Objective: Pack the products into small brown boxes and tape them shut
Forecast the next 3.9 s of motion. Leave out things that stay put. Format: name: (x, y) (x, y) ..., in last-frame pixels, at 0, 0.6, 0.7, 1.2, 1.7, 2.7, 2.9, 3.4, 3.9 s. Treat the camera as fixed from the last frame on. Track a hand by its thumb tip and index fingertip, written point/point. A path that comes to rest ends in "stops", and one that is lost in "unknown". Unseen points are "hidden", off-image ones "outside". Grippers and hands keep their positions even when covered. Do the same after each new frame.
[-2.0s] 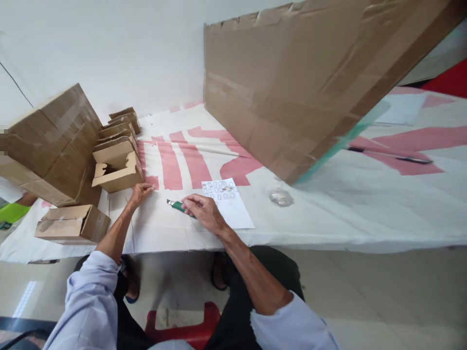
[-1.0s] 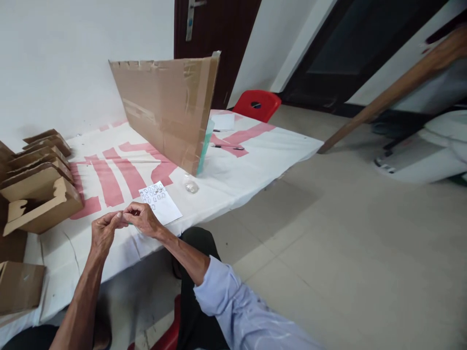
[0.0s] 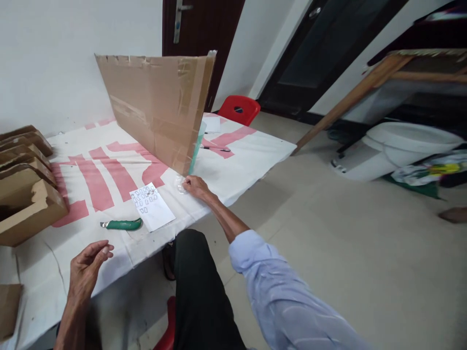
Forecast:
crumpled ball of clear tape: (182, 184) (180, 182) (180, 181) (167, 197) outside outside outside outside outside
left hand: (110, 247)/(108, 244) (106, 259)/(104, 255) (106, 261)/(103, 257) (112, 268)/(112, 259) (103, 348)/(106, 308) (90, 339)/(93, 293) (98, 334)/(101, 293) (91, 336)/(96, 319) (88, 337)/(98, 310)
right hand: (184, 185)/(184, 186) (181, 185)/(178, 187) (181, 186)/(177, 186) (163, 198)/(160, 192) (110, 345)/(101, 302) (96, 330)/(87, 299) (100, 329)/(90, 310) (96, 334)/(100, 327) (101, 318)/(102, 306)

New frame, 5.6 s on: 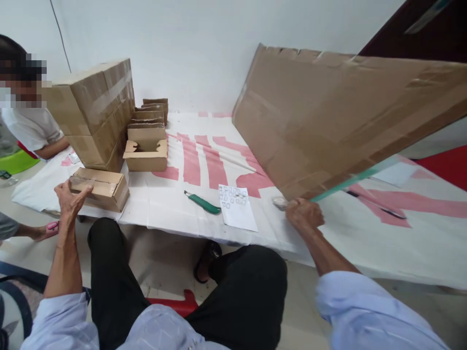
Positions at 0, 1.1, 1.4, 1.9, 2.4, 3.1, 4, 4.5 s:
small brown cardboard box: (99, 189) (155, 203) stops
left hand: (92, 187)/(76, 181) (132, 213)/(126, 195) (129, 209)/(129, 197) (137, 209)/(136, 196) (138, 211)/(138, 194) (139, 210)/(137, 192) stops
right hand: (294, 202)/(287, 202) (175, 199)/(178, 192) (177, 203)/(181, 194) (179, 204)/(183, 195) (176, 204)/(174, 190) (167, 196)/(164, 199) (157, 196)/(155, 196) (158, 191)/(156, 193)

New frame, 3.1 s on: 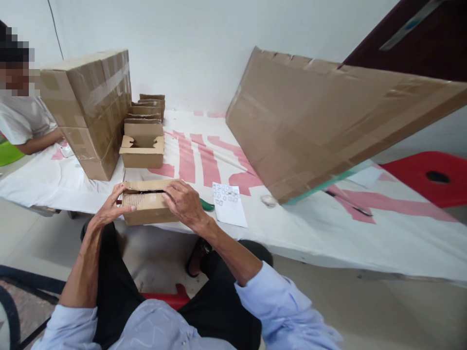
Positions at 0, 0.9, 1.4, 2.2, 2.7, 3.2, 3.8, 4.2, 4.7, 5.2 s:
crumpled ball of clear tape: (269, 200) (269, 200) (269, 200) (269, 200) (269, 200) (269, 200) (279, 188) (276, 185) (286, 189) (298, 196)
small brown cardboard box: (150, 202) (151, 201) (151, 201) (152, 200) (146, 191) stops
left hand: (135, 206)/(133, 189) (135, 208)/(133, 185) (136, 207)/(133, 185) (147, 199)/(144, 188) (207, 208)/(194, 202) (270, 209)/(255, 203) (288, 191)/(285, 187) (280, 190)/(284, 187) (291, 198)/(295, 185) (330, 205)/(327, 195)
right hand: (164, 193)/(160, 195) (154, 193)/(151, 192) (155, 187)/(153, 189) (176, 197)/(179, 188) (201, 196)/(201, 187) (278, 196)/(279, 193) (313, 184)/(311, 182) (301, 184)/(300, 180) (322, 186)/(318, 186) (326, 191)/(309, 192)

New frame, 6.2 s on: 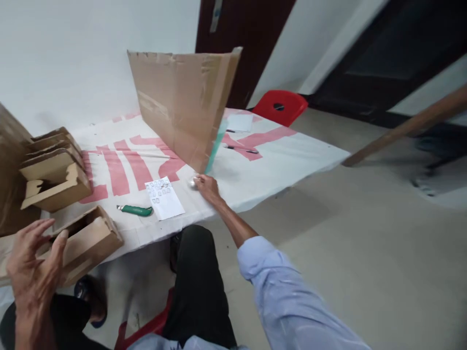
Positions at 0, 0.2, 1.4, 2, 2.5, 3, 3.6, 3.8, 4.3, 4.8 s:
small brown cardboard box: (82, 247) (82, 247) (86, 258) (88, 258) (76, 269) (83, 257) (77, 265) (50, 288) stops
green lidded can: hidden hidden (87, 257) (93, 253) (92, 252) (95, 237) (73, 230) (64, 228) (7, 196) (48, 200)
left hand: (71, 228)/(61, 218) (47, 261)/(40, 252) (73, 288)/(58, 246) (72, 297)/(53, 248) (72, 297)/(53, 249) (80, 268)/(65, 230) (78, 268)/(60, 227) (62, 263)/(44, 225) outside (33, 206)/(38, 194)
right hand: (196, 177)/(196, 178) (199, 183)/(197, 187) (104, 288)/(105, 287) (101, 257)/(95, 249) (102, 261)/(88, 246) (101, 247)/(91, 230) (79, 246)/(74, 215) (64, 236)/(68, 212) (13, 199)/(17, 177) (50, 199)/(50, 196)

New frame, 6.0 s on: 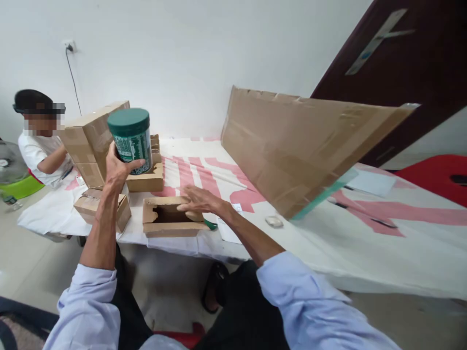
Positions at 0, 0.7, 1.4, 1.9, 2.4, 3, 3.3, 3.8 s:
small brown cardboard box: (174, 217) (185, 208) (205, 211) (203, 205) (199, 207) (183, 193) (175, 199) (160, 164)
green lidded can: (131, 141) (142, 180) (142, 187) (147, 168) (152, 150) stops
left hand: (147, 163)/(128, 142) (153, 185)/(143, 179) (159, 193)/(147, 183) unknown
right hand: (176, 206)/(174, 192) (192, 207)/(185, 203) (206, 213)/(197, 207) (211, 212)/(201, 204) (206, 205)/(199, 204) (203, 201)/(200, 197) (203, 204)/(199, 202) (200, 209)/(195, 208)

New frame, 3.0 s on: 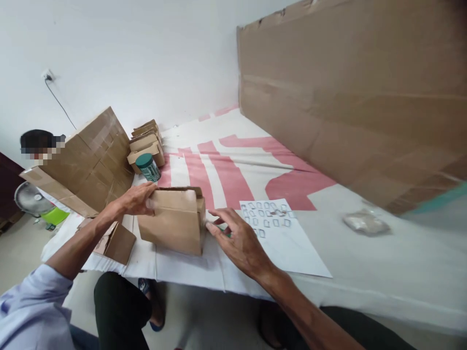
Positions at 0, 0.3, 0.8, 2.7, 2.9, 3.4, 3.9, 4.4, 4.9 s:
small brown cardboard box: (173, 221) (172, 223) (151, 175) (144, 181) stops
small brown cardboard box: (113, 242) (113, 242) (113, 242) (113, 242) (112, 232) (140, 250) (144, 250) (166, 252) (168, 252)
left hand: (151, 216)/(160, 196) (146, 228)/(151, 214) (148, 184)/(140, 169) (99, 241)/(114, 212) (101, 241)/(116, 214) (138, 238)/(132, 209) (121, 279)/(113, 232) (153, 297)/(128, 242) (161, 298)/(133, 248)
right hand: (209, 222)/(206, 214) (210, 225)/(205, 221) (208, 231)/(201, 230) (218, 233)/(222, 226) (225, 232)/(219, 227) (220, 237)/(217, 233) (221, 241)/(216, 232) (186, 247)/(182, 235) (199, 239)/(195, 229)

